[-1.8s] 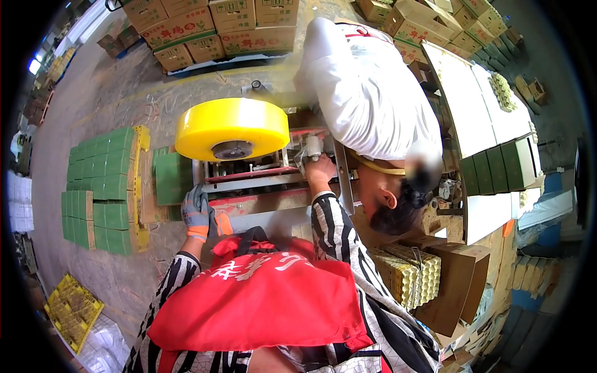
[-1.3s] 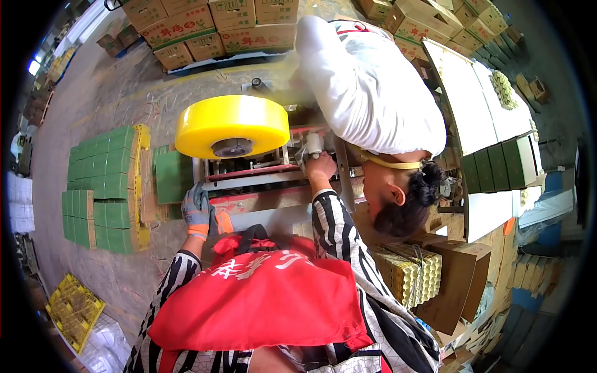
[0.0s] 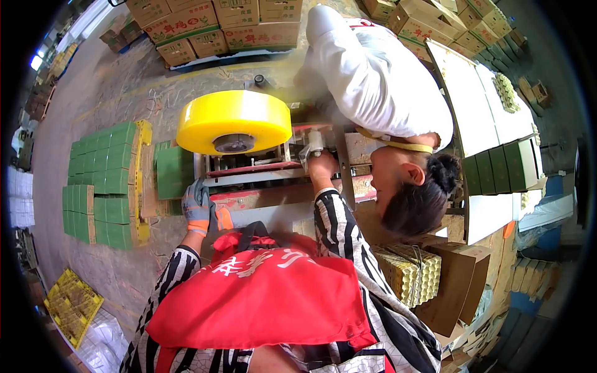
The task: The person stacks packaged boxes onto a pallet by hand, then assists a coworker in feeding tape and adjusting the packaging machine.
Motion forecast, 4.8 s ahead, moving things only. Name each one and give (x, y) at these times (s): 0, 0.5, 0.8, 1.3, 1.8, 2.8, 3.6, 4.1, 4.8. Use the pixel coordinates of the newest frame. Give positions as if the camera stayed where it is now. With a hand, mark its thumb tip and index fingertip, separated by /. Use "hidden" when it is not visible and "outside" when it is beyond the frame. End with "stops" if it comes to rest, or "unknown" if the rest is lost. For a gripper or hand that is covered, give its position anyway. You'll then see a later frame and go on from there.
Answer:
right hand: (311, 156)/(317, 155) (313, 154)/(318, 156) (313, 155)/(319, 156) (314, 156)/(318, 155) (314, 154)/(318, 154) (313, 155)/(317, 155) (310, 159)/(316, 164) (325, 177)/(323, 167) (321, 171)/(314, 167)

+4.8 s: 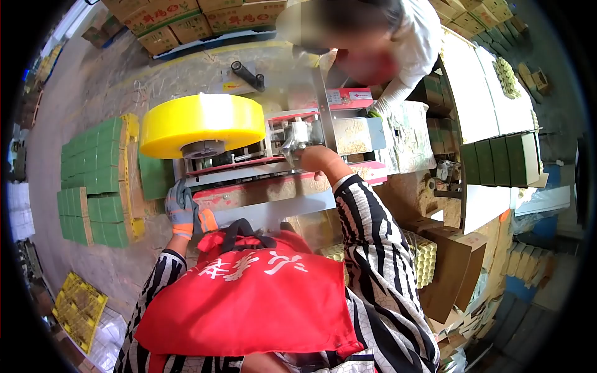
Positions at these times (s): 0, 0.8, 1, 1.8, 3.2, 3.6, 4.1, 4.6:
right hand: (307, 163)/(300, 158) (297, 165)/(300, 163) (298, 164)/(298, 158) (317, 172)/(310, 158) (285, 167)/(290, 155) (287, 157)/(290, 148) (291, 159)/(291, 150) (292, 157)/(295, 156)

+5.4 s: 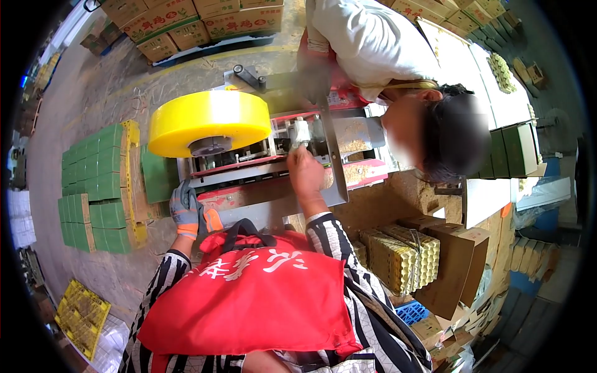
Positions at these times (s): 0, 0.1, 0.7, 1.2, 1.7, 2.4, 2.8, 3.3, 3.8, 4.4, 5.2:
right hand: (293, 153)/(297, 156) (291, 151)/(295, 155) (288, 150)/(293, 153) (302, 169)/(302, 164) (307, 187)/(306, 181) (306, 182)/(305, 175) (309, 180)/(308, 174) (310, 181)/(310, 174) (310, 197)/(309, 189) stops

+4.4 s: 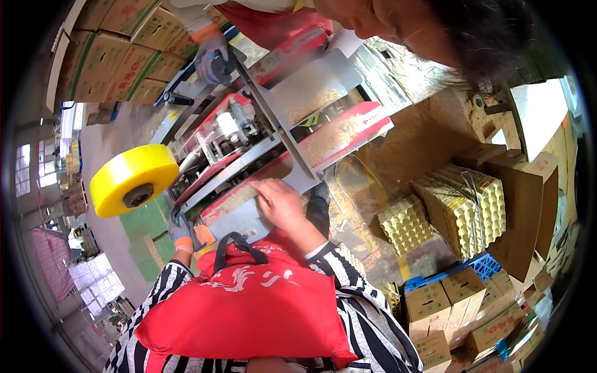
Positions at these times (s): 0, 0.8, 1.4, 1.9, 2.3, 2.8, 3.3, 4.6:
grey work glove with orange cuff: (197, 235) (197, 235) (197, 235) (197, 235) (197, 235) (197, 235) (197, 235) (191, 249)
left hand: (181, 215)/(176, 211) (182, 215)/(178, 211) (182, 215)/(177, 210) (181, 214)/(177, 207) (181, 215)/(177, 208) (179, 217)/(173, 209) (177, 218)/(171, 210) (165, 232)/(163, 223)
right hand: (260, 195)/(255, 185) (259, 194)/(252, 186) (258, 194)/(252, 186) (256, 194)/(251, 188) (256, 193)/(252, 185) (256, 186)/(255, 178) (259, 176)/(258, 170) (203, 262)/(202, 242)

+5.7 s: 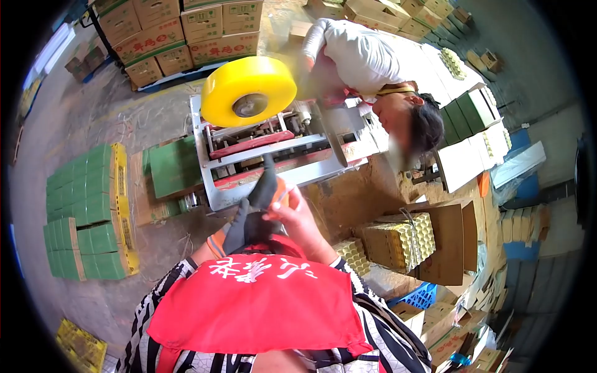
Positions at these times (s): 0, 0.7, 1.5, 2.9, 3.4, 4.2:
grey work glove with orange cuff: (267, 188) (285, 181) (297, 196) (264, 191) (271, 190) (308, 166)
left hand: (254, 201)/(269, 203) (234, 191)/(241, 188) (261, 197)/(259, 185) (256, 187)/(257, 185) (273, 220)/(268, 213) (317, 180)/(312, 180)
right hand: (274, 203)/(277, 188) (306, 182)/(300, 177) (300, 193)/(297, 189) (275, 202)/(269, 194) (282, 198)/(273, 196) (317, 181)/(311, 173)

